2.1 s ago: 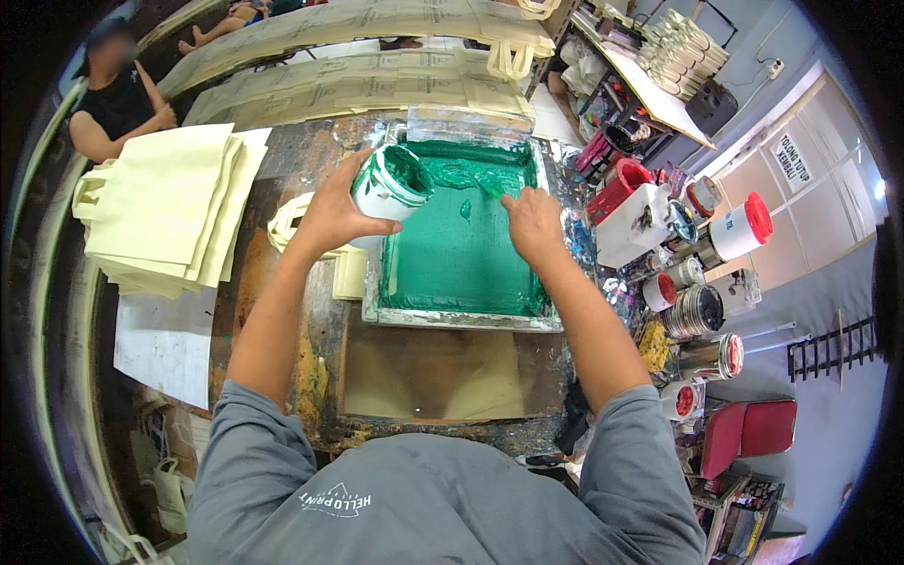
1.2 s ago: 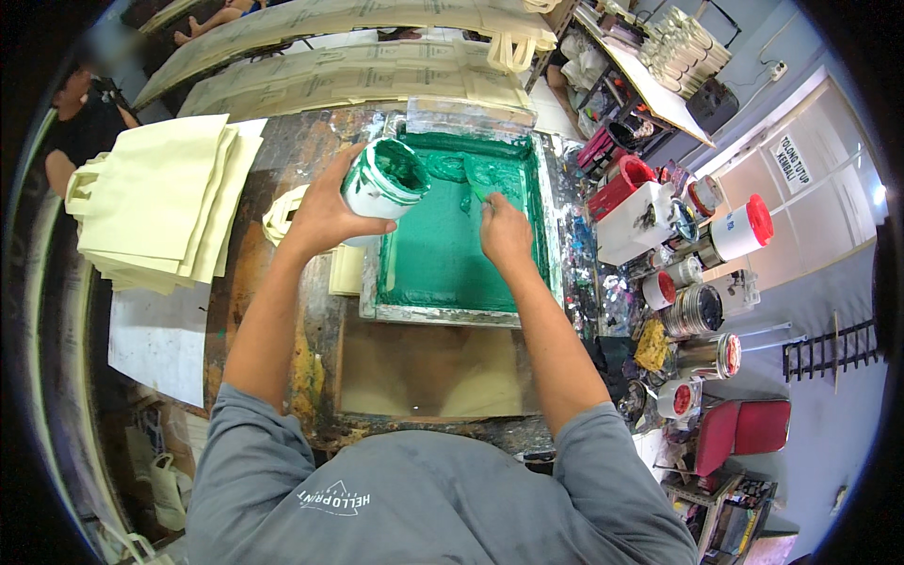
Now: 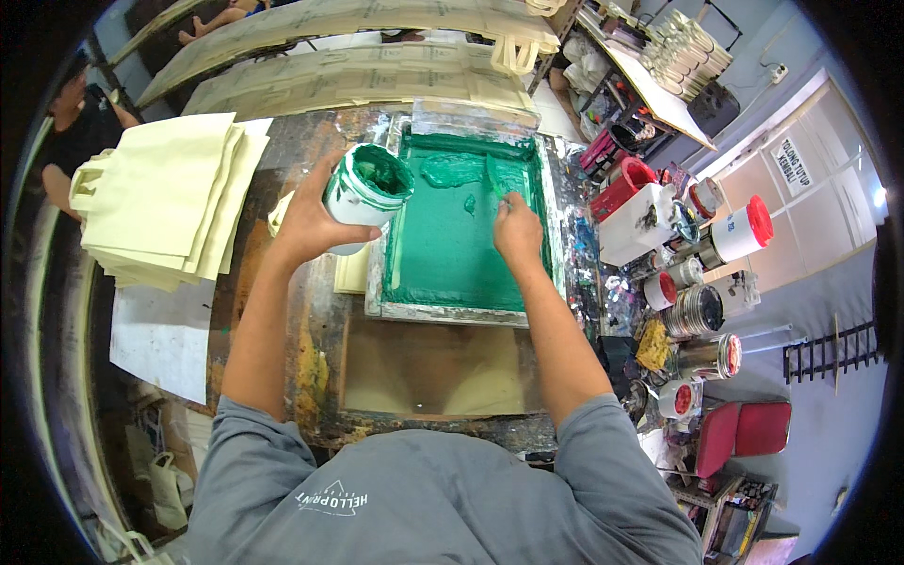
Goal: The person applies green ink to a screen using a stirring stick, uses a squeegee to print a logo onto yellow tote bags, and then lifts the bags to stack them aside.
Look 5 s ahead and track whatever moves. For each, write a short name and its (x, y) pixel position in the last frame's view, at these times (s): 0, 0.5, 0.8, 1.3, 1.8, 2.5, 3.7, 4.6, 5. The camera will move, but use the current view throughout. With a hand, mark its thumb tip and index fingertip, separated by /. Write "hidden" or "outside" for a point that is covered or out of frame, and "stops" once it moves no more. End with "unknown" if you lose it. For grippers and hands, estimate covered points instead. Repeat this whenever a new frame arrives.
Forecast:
white tub of green ink: (367, 189) (371, 194) (350, 194) (348, 202) (355, 201) (369, 203) (442, 196) (434, 163) (443, 161)
green stirring stick: (497, 188) (448, 185) (445, 186) (475, 190) (512, 189) (504, 192) (483, 191) (489, 194) (499, 181)
left hand: (375, 232)/(347, 153) (379, 237)/(352, 158) (360, 239)/(331, 161) (358, 247)/(329, 167) (364, 248)/(338, 164) (373, 250)/(350, 164) (420, 225)/(445, 155) (438, 194)/(415, 120) (436, 187)/(426, 121)
right hand: (503, 203)/(505, 204) (465, 204)/(467, 201) (471, 214)/(465, 202) (496, 229)/(488, 213) (513, 205)/(516, 202) (528, 214)/(520, 207) (507, 243)/(498, 208) (514, 242)/(516, 240) (525, 232)/(526, 225)

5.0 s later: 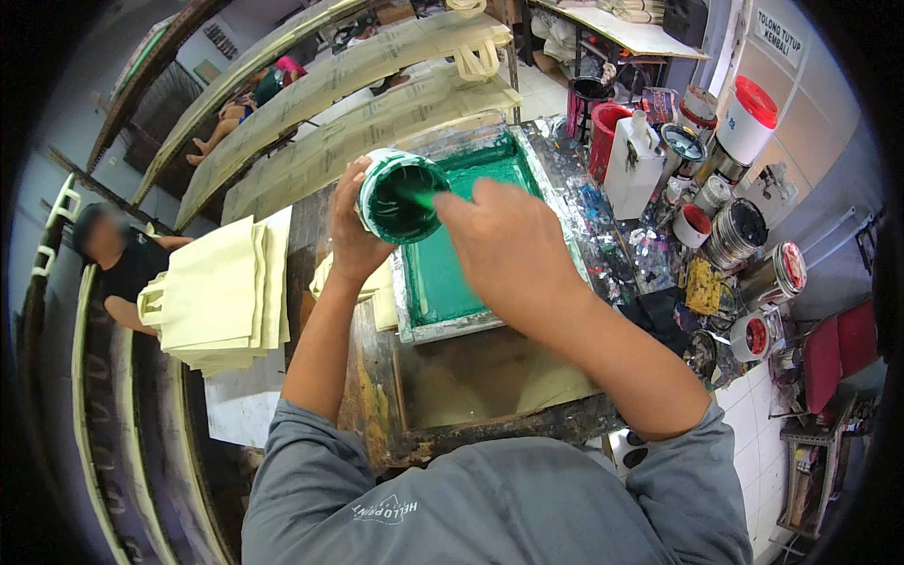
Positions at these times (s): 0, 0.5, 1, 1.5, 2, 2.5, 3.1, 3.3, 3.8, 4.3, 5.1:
white tub of green ink: (401, 196) (392, 196) (407, 198) (411, 197) (386, 200) (356, 199) (377, 200) (393, 197) (429, 191) (469, 184) (680, 237)
green stirring stick: (421, 198) (412, 207) (426, 191) (451, 221) (447, 215) (453, 196) (488, 188) (503, 189) (526, 196) (522, 195) (715, 239)
left hand: (414, 218)/(363, 176) (414, 219)/(351, 176) (413, 221)/(379, 174) (416, 225)/(406, 181) (391, 229)/(388, 180) (367, 221)/(334, 183) (388, 227)/(359, 180) (402, 226)/(379, 176) (434, 222)/(417, 166) (467, 215)/(453, 156) (682, 275)/(654, 206)
right hand: (465, 229)/(463, 223) (451, 235)/(448, 231) (465, 227)/(459, 218) (469, 224)/(469, 236) (479, 222)/(475, 225) (489, 216)/(485, 206) (524, 210)/(520, 201) (537, 207)/(534, 199) (549, 219)/(552, 218) (555, 198)/(559, 197) (790, 406)/(769, 364)

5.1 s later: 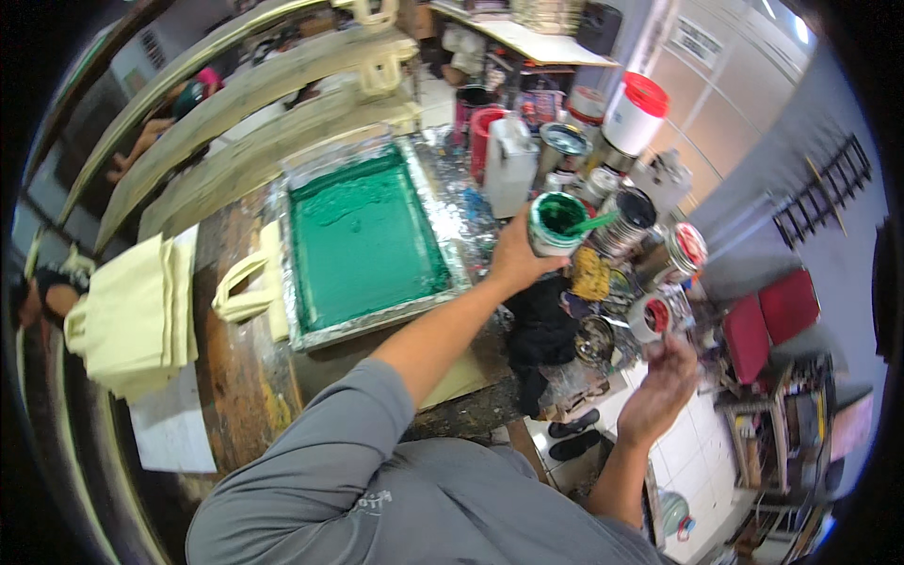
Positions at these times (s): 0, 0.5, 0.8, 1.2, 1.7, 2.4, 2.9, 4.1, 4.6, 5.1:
wooden-handled squeegee: (336, 150) (336, 150) (334, 156) (347, 163) (348, 172) (370, 273) (362, 307) (286, 155) (277, 139) (278, 139)
green-inked screen printing frame: (364, 239) (364, 239) (364, 239) (364, 239) (364, 239) (364, 239) (364, 239) (327, 181) (310, 167) (307, 168)
yellow tote bag: (270, 280) (270, 280) (270, 280) (270, 280) (270, 280) (270, 280) (270, 280) (327, 235) (324, 247) (204, 313)
left hand: (566, 263)/(533, 201) (451, 353)/(444, 326) (280, 219)/(274, 249) (328, 165)/(308, 167) (332, 175)/(309, 180) (350, 284)/(320, 285) (332, 349)/(289, 318) (314, 304)/(292, 270) (289, 316)/(286, 302) (129, 355)/(123, 338)
right hand: (696, 372)/(665, 336) (473, 281)/(476, 253) (371, 153)/(369, 125) (375, 164)/(369, 140) (378, 177)/(372, 152) (405, 277)/(398, 251) (409, 302)/(389, 271) (297, 146)/(347, 134) (287, 125)/(343, 109) (292, 131)/(341, 113)

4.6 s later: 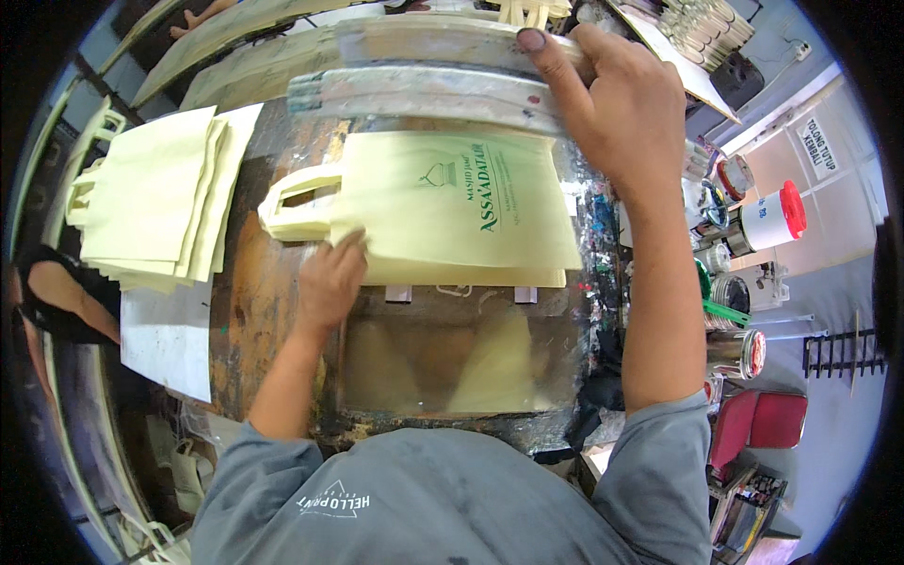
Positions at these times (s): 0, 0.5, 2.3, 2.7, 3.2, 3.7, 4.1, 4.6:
wooden-handled squeegee: (455, 45) (451, 46) (467, 201) (455, 260) (459, 114) (473, 119) (470, 196) (451, 279)
green-inked screen printing frame: (473, 99) (466, 98) (471, 201) stops
yellow tote bag: (445, 201) (245, 218) (58, 297) (58, 297) (58, 297) hidden hidden hidden
left hand: (359, 258)/(362, 242) (133, 249)/(131, 228) (412, 312)/(358, 247) (413, 325)/(358, 257) (403, 327)/(349, 258) (467, 123)/(432, 112) (465, 205)/(424, 194) (427, 304)/(393, 256)
right hand: (519, 43)/(581, 65) (518, 54)/(573, 68) (519, 243)/(534, 203) (508, 277)/(516, 245) (502, 131)/(499, 97) (499, 138)/(502, 111) (506, 216)/(506, 187) (501, 293)/(509, 270)

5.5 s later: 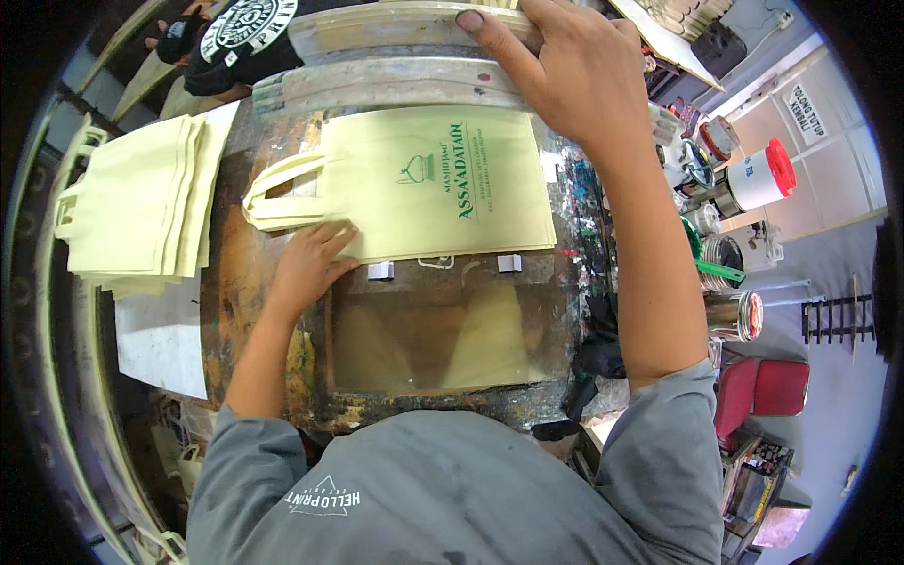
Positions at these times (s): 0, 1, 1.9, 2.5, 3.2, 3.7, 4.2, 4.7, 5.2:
wooden-handled squeegee: (410, 31) (411, 25) (406, 16) (438, 164) (435, 130) (433, 70) (447, 92) (452, 230) (441, 261)
green-inked screen printing frame: (431, 85) (411, 79) (423, 60) (448, 167) (450, 175) stops
yellow tote bag: (431, 184) (171, 172) (297, 46) (297, 46) (297, 46) (297, 46) (297, 46) (297, 46) hidden
left hand: (355, 259)/(353, 228) (109, 246)/(107, 222) (495, 308)/(478, 240) (385, 269)/(345, 216) (393, 307)/(336, 247) (397, 146)/(360, 85) (444, 96)/(405, 91) (447, 231)/(406, 219) (380, 300)/(343, 252)
right hand: (465, 27)/(534, 39) (480, 19)/(537, 27) outside/(542, 32) (494, 191)/(509, 145) (475, 147)/(478, 114) (473, 85)/(471, 55) (474, 112)/(476, 83) (488, 237)/(486, 204) (467, 284)/(487, 257)

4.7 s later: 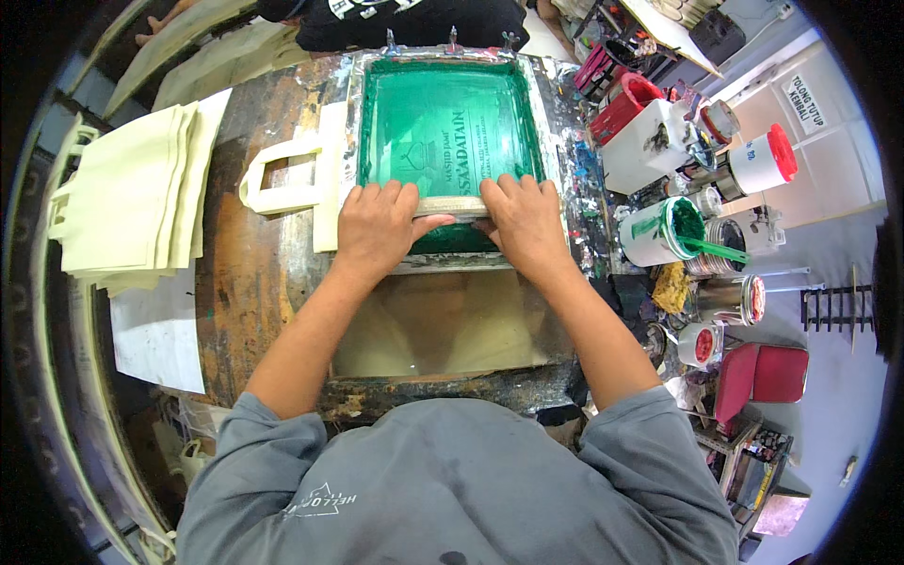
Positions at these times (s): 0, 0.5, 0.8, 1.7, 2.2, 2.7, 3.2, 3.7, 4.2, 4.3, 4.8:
wooden-handled squeegee: (451, 210) (439, 242) (437, 190) (431, 14) outside outside (444, 148) (436, 206) (434, 68) (424, 62) (445, 78)
green-inked screen printing frame: (449, 155) (449, 155) (448, 136) (449, 72) (447, 49) (444, 40) (454, 144) (446, 151) stops
yellow tote bag: (329, 172) (329, 172) (329, 172) (380, 161) (209, 18) (209, 18) (209, 18) (209, 18) hidden hidden hidden
left hand: (445, 211)/(403, 201) (378, 286)/(338, 237) (363, 245)/(309, 201) (242, 154)/(245, 145) (343, 239)/(336, 171) (502, 290)/(490, 221) (389, 249)/(334, 192) (399, 285)/(334, 223) (391, 287)/(330, 225) (385, 267)/(321, 198) (438, 80)/(401, 75)
right hand: (487, 217)/(485, 184) (467, 266)/(487, 238) (469, 206)/(522, 176) (481, 1)/(543, 18) outside outside (494, 173)/(510, 131) (488, 221)/(495, 187) (471, 87)/(472, 55) (468, 79)/(467, 46) (471, 95)/(472, 67)

